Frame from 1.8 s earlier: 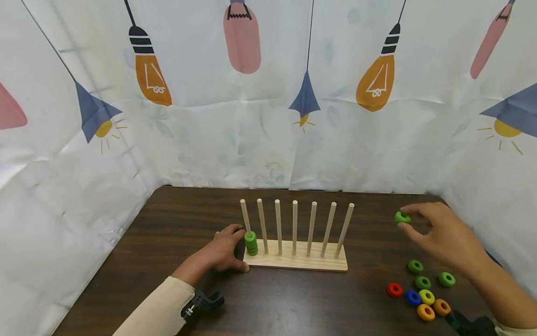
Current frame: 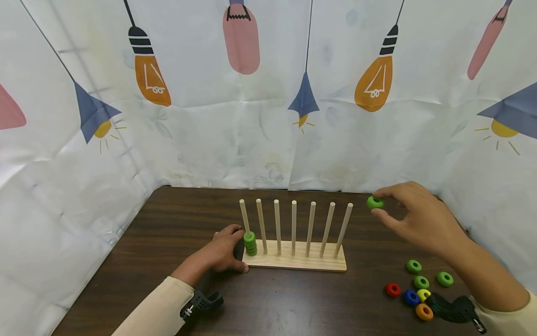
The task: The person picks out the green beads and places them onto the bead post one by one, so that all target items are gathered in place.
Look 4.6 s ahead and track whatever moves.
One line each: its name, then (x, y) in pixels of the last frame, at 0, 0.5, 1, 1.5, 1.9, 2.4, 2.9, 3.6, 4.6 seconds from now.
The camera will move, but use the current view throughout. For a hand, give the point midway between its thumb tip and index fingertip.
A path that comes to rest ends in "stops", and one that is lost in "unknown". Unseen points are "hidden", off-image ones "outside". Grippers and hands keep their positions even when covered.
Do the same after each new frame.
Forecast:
green ring bead: (375, 203) (367, 201) (359, 200) (351, 200) (344, 200) (335, 200) (324, 199) (313, 199) (294, 198)
right hand: (368, 209) (360, 207) (354, 205) (345, 205) (337, 204) (327, 205) (317, 205) (305, 205) (286, 204)

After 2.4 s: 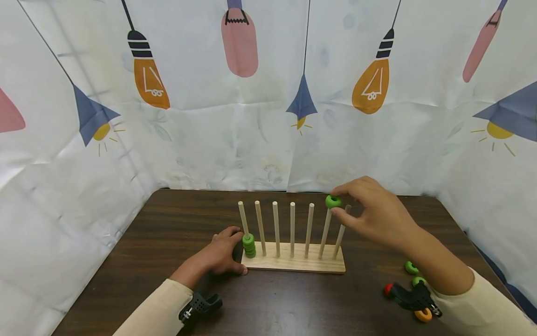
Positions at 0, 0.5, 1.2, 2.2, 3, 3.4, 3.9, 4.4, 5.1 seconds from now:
green ring bead: (333, 202) (323, 201) (311, 201) (292, 200) (277, 199) (268, 199) (259, 198) (250, 198) (241, 199)
right hand: (325, 207) (315, 206) (303, 206) (284, 205) (268, 205) (258, 205) (248, 202) (240, 203) (230, 204)

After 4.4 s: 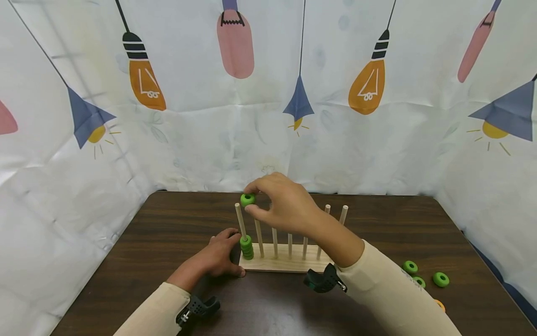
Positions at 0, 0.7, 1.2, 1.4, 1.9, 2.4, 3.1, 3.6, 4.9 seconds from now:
green ring bead: (248, 200) (238, 201) (244, 235) stops
right hand: (237, 205) (226, 206) (228, 206) (237, 203) (279, 200) (313, 201) (358, 215) (379, 232) (400, 267)

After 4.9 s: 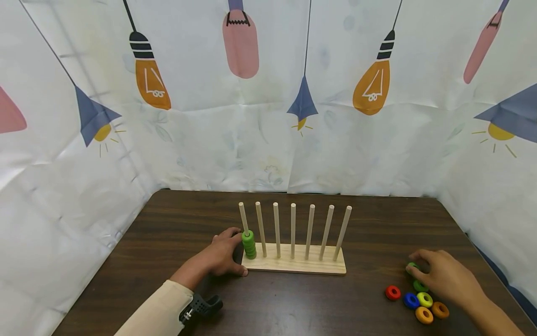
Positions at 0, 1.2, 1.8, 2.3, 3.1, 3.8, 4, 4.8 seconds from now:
green ring bead: (413, 268) (403, 248) (397, 233) (395, 220) (385, 210) (373, 205) (369, 203) (360, 200)
right hand: (403, 269) (395, 255) (390, 238) (388, 225) (378, 215) (366, 209) (362, 208) (353, 204)

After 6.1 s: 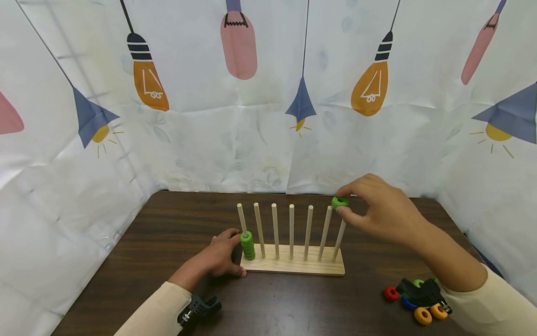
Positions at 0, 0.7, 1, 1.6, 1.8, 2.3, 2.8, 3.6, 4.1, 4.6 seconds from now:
green ring bead: (340, 203) (330, 203) (326, 204) (316, 202) (313, 202) (305, 202) (297, 201) (282, 199) (273, 199) (264, 199)
right hand: (332, 207) (322, 208) (318, 208) (307, 208) (304, 207) (295, 207) (287, 206) (272, 205) (262, 203) (253, 204)

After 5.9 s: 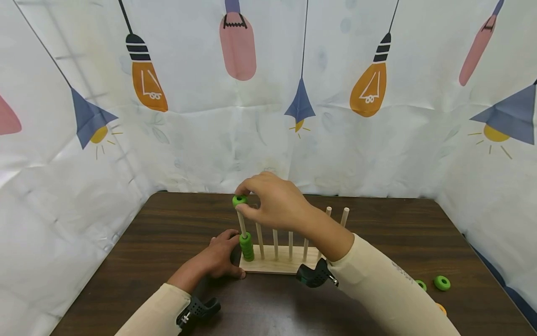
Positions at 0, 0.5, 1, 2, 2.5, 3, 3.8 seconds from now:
green ring bead: (240, 201) (244, 232) stops
right hand: (228, 206) (230, 208) (270, 203) (352, 209) (381, 233) (398, 259) (409, 288)

